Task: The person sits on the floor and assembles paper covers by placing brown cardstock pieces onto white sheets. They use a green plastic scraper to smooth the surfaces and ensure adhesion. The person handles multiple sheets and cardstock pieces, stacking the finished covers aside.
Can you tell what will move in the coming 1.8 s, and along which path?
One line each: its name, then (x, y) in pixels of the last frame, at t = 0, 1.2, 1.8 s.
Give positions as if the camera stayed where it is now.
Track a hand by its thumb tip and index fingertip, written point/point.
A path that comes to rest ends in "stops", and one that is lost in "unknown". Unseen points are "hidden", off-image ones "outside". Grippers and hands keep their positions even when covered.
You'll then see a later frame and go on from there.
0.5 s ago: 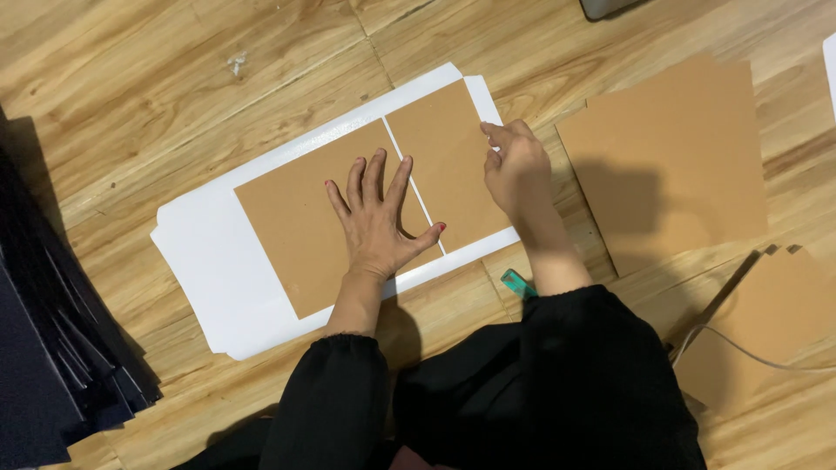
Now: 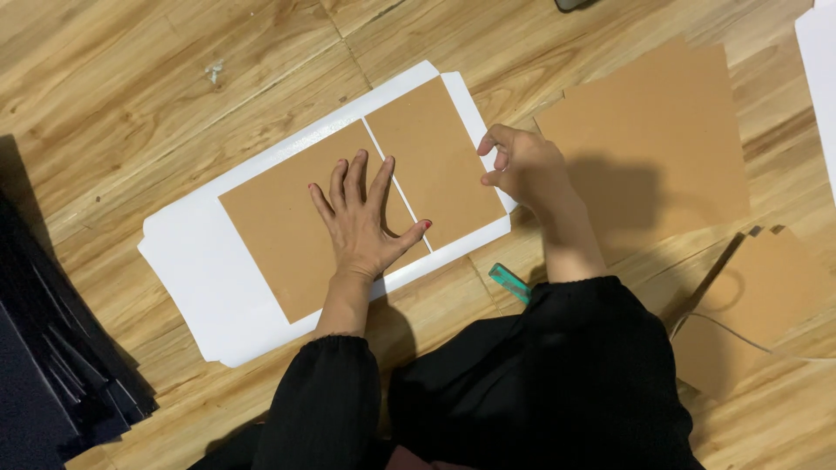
left hand: (426, 226)/(392, 159) (430, 224)/(391, 160) (403, 238)/(358, 184)
right hand: (488, 180)/(483, 156) (488, 176)/(482, 156) (677, 217)/(780, 194)

